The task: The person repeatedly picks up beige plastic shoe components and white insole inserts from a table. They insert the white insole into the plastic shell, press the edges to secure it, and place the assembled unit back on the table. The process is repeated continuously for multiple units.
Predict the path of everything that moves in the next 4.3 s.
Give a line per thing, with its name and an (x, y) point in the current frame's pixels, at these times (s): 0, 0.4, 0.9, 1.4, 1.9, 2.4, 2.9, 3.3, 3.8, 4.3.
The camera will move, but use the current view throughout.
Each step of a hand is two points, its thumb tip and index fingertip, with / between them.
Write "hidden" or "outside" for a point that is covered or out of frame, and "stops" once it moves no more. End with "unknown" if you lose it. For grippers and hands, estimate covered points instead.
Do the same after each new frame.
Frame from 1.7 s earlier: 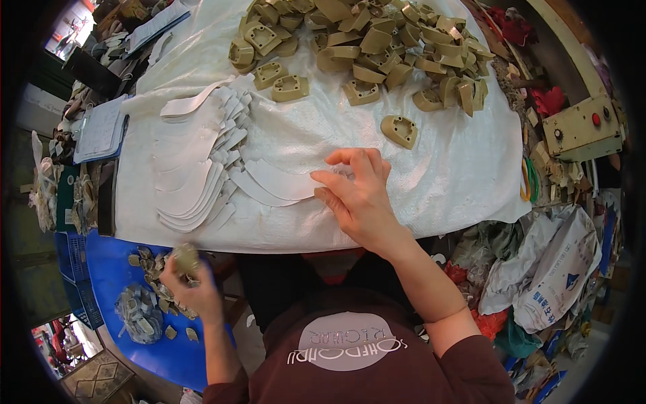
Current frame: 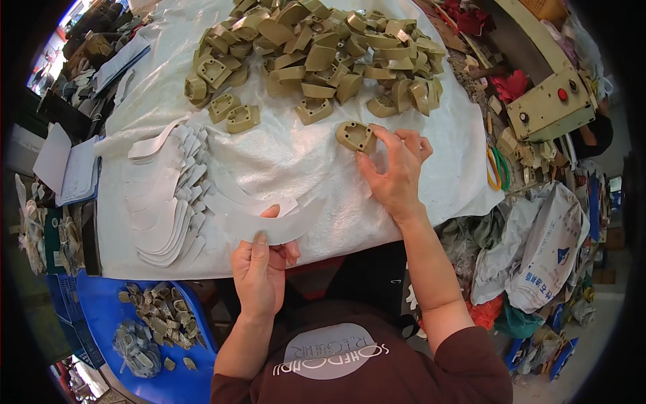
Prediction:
beige plastic heel shell: (355, 136) (359, 200) (320, 254) (319, 264) (311, 262) (302, 248) (316, 250) (309, 260) (307, 272) (318, 258)
curved white insert strip: (275, 227) (268, 227) (271, 240) (276, 249) (273, 254) (300, 262) (309, 255) (317, 250) (327, 243) hidden
left hand: (259, 232)/(274, 205) (261, 236)/(273, 209) (263, 248)/(284, 224) (273, 258)/(297, 232) (274, 264)/(293, 236) (280, 259)/(283, 241) (301, 253)/(296, 244) (309, 266)/(304, 263) (307, 284)/(300, 288) (319, 279)/(318, 279)
right hand: (363, 158)/(374, 130) (355, 201)/(364, 184) (323, 252)/(332, 239) (323, 252)/(328, 251) (314, 249)/(319, 247) (333, 262)/(309, 247) (322, 262)/(312, 245) (318, 268)/(309, 257) (346, 247)/(330, 232) (350, 256)/(324, 248)

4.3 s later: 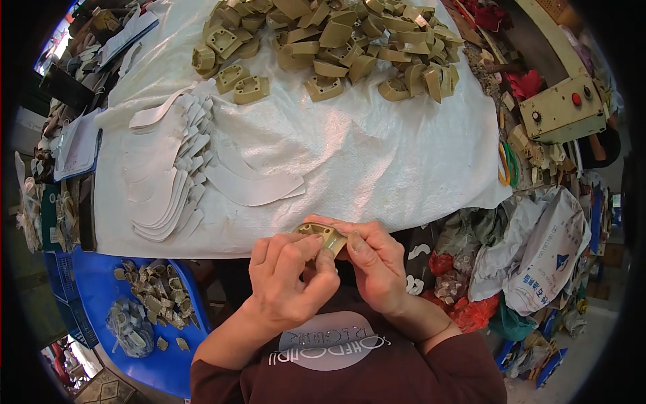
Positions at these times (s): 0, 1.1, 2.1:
left hand: (321, 261)/(320, 260) (313, 238)/(306, 230) (309, 254)/(307, 199)
right hand: (356, 238)/(329, 228) (323, 231)/(328, 217) (324, 269)/(329, 206)

